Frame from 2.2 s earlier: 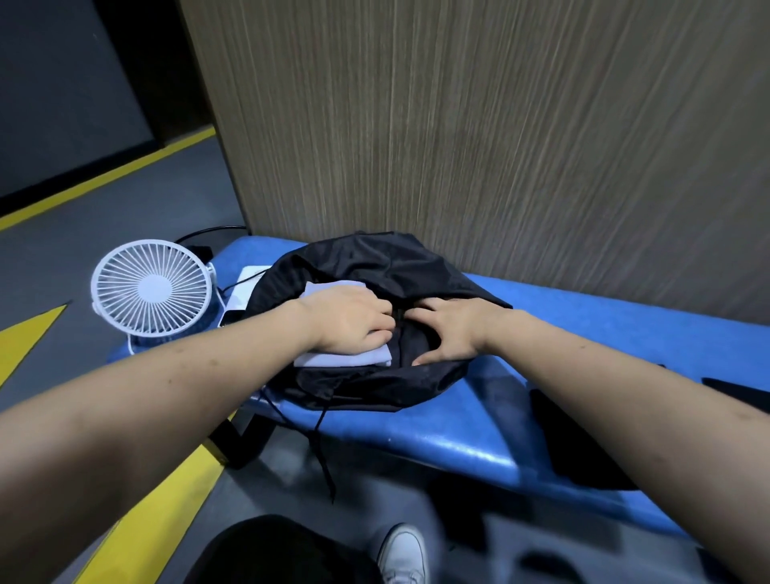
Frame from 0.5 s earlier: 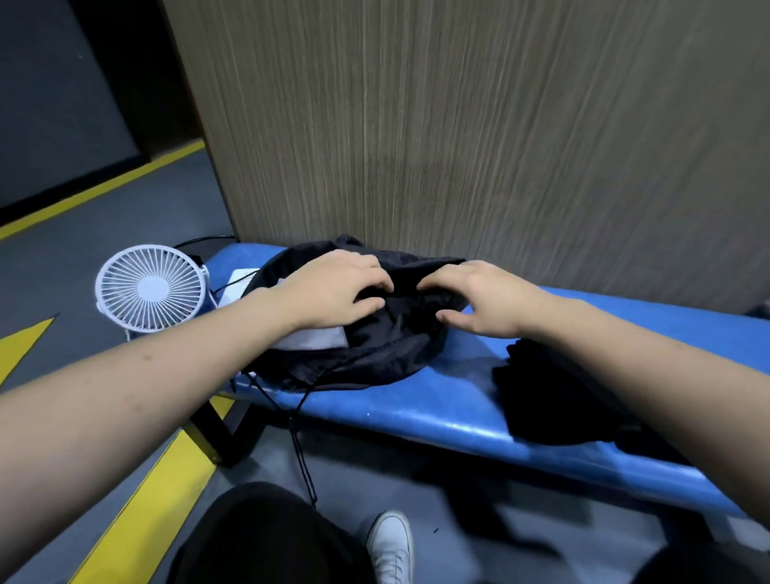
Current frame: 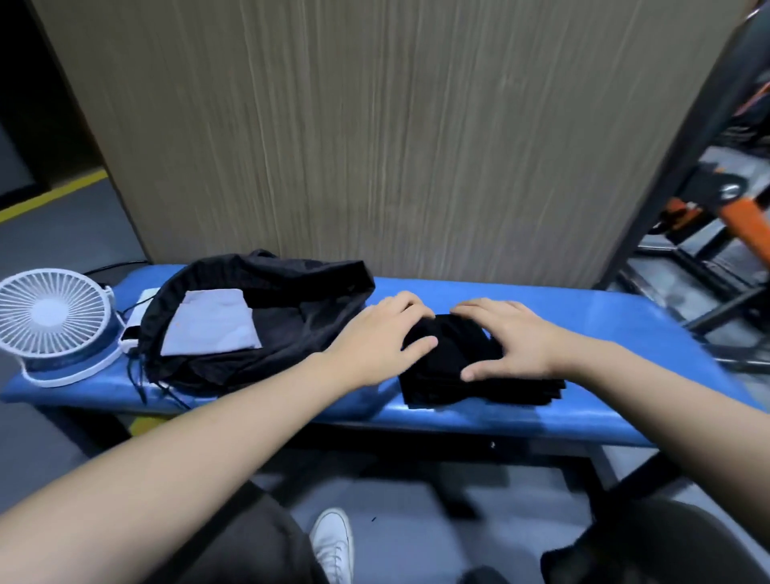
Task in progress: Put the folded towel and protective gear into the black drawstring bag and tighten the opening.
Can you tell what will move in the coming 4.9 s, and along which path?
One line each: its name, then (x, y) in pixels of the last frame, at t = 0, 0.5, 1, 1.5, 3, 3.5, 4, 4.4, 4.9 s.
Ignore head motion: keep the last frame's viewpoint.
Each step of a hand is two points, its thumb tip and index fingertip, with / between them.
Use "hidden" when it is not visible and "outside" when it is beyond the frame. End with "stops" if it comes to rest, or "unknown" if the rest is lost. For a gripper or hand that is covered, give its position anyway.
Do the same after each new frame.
stack of black fabric sleeves: (443, 364) (430, 372) (418, 397) (390, 358) (294, 303) (283, 311) (283, 306) (292, 312) (297, 314)
left hand: (433, 339)/(431, 318) (437, 351)/(420, 314) (428, 394)/(412, 379) (383, 346)/(389, 346) (284, 299)/(269, 259) (272, 270)/(277, 260) (277, 291)/(277, 271) (292, 341)/(294, 292) (288, 337)/(292, 290)
right hand: (459, 376)/(452, 313) (441, 427)/(425, 324) (434, 431)/(413, 354) (418, 374)/(381, 315) (297, 301)/(297, 271) (283, 306)/(277, 278) (278, 293)/(283, 273) (300, 298)/(304, 278) (341, 349)/(338, 350)

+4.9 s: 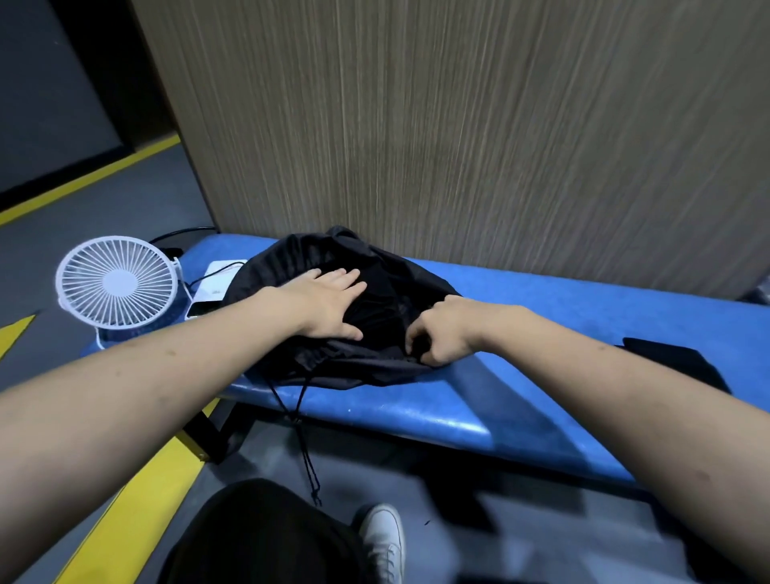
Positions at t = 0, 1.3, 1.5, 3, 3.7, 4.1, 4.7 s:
stack of black wrist wraps: (674, 367) (674, 367) (674, 367) (656, 441) (484, 314) (387, 282) (340, 271)
left hand: (362, 331)/(369, 276) (381, 300)/(378, 278) (464, 304)/(457, 283) (677, 432)/(655, 403) (492, 286)/(471, 249) (397, 249)/(386, 221) (331, 246)/(342, 237)
right hand: (423, 354)/(418, 353) (398, 317)/(393, 276) (491, 329)/(475, 283) (663, 494)/(650, 391) (503, 322)/(496, 265) (387, 272)/(395, 227) (335, 262)/(341, 237)

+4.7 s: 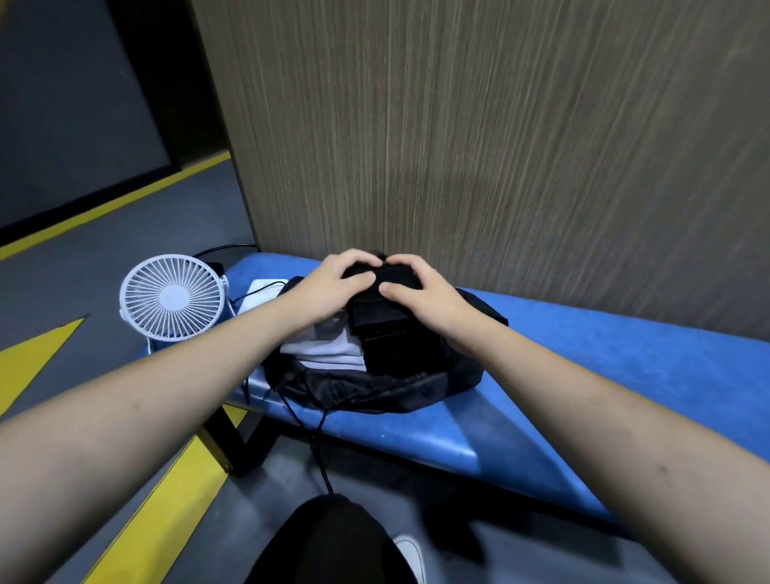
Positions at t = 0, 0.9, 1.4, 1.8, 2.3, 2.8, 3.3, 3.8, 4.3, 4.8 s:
black drawstring bag: (383, 347) (376, 338) (372, 330) (377, 320) (372, 321) (377, 321) (371, 320) (351, 326) (361, 331) (370, 334)
stack of black wrist wraps: (383, 299) (373, 313) (368, 321) (370, 318) (357, 314) (357, 314) (357, 314) hidden hidden hidden
left hand: (373, 273)/(384, 264) (297, 319)/(308, 294) (272, 239)/(285, 243) (276, 210)/(290, 209) (275, 217)/(286, 207) (272, 220)/(285, 217) (282, 228)/(285, 221) (279, 215)/(280, 212) (351, 325)/(341, 282) (286, 323)/(333, 321)
right hand: (377, 289)/(383, 264) (372, 351)/(361, 285) (375, 364)/(357, 288) (376, 358)/(362, 284) (363, 335)/(362, 295) (374, 391)/(383, 379) (380, 369)/(387, 363) (383, 288)/(383, 283) (338, 273)/(352, 275) (405, 268)/(436, 284)

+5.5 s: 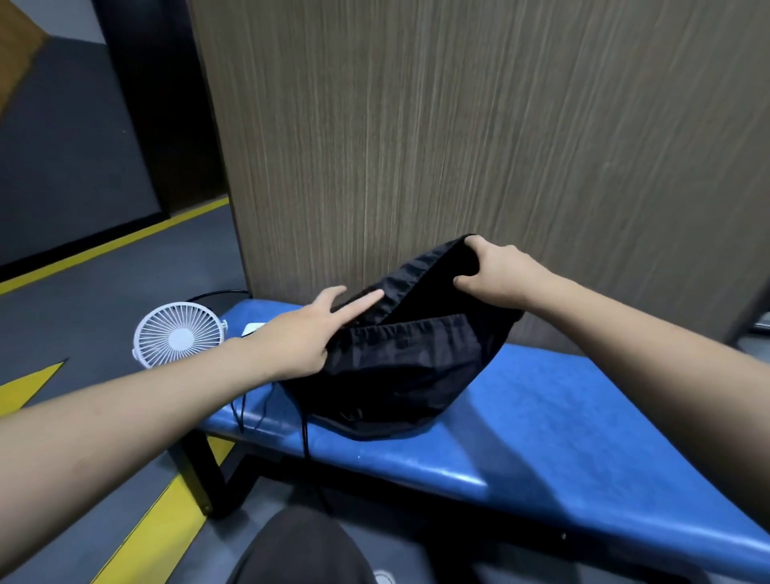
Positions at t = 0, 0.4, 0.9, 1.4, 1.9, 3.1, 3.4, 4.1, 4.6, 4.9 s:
black drawstring bag: (397, 355) (429, 355) (449, 361) (465, 370) (450, 373) (434, 374) (437, 378) (431, 377) (424, 379) (425, 380)
left hand: (316, 340)/(385, 295) (367, 337)/(404, 306) (391, 301)/(402, 295) (423, 303)/(433, 302) (368, 328)/(370, 321) (320, 329)/(335, 325) (306, 314)/(330, 320) (304, 279)/(273, 294) (271, 294)/(293, 298) (296, 326)/(276, 320)
right hand: (458, 276)/(467, 242) (487, 278)/(498, 241) (540, 302)/(541, 293) (477, 334)/(483, 282) (423, 298)/(427, 296) (401, 311)/(396, 303) (400, 324)/(378, 301) (349, 353)/(366, 324) (332, 339)/(333, 334) (337, 329)/(366, 325)

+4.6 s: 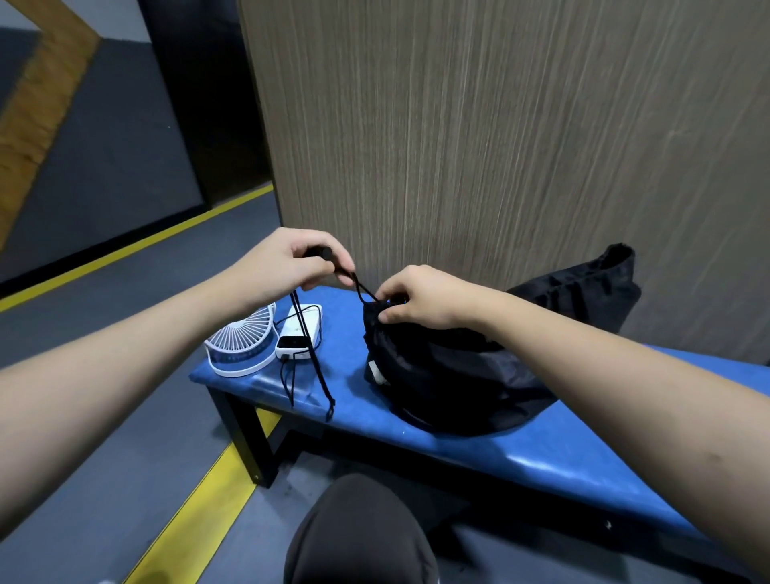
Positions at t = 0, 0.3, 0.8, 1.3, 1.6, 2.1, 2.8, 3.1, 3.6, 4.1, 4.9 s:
black drawstring bag: (475, 355) (476, 356) (475, 360) (483, 361) (487, 359) (484, 351) (481, 355) (481, 357) (486, 356) (483, 364) (456, 364)
left hand: (326, 271)/(347, 274) (349, 302)/(329, 296) (405, 313)/(386, 317) (390, 307)/(376, 327) (370, 299)/(366, 315) (310, 291)/(305, 306) (418, 311)/(412, 302) (516, 295)/(497, 299) (427, 292)/(426, 304) (446, 377)/(430, 294) (425, 357)/(424, 335)
right hand: (381, 316)/(382, 311) (387, 306)/(416, 302) (391, 308)/(408, 306) (396, 308)/(399, 307) (426, 300)/(438, 304) (519, 287)/(529, 293) (507, 283)/(520, 290) (505, 291)/(512, 299) (513, 299)/(521, 303) (507, 334)/(510, 271) (469, 365)/(471, 321)

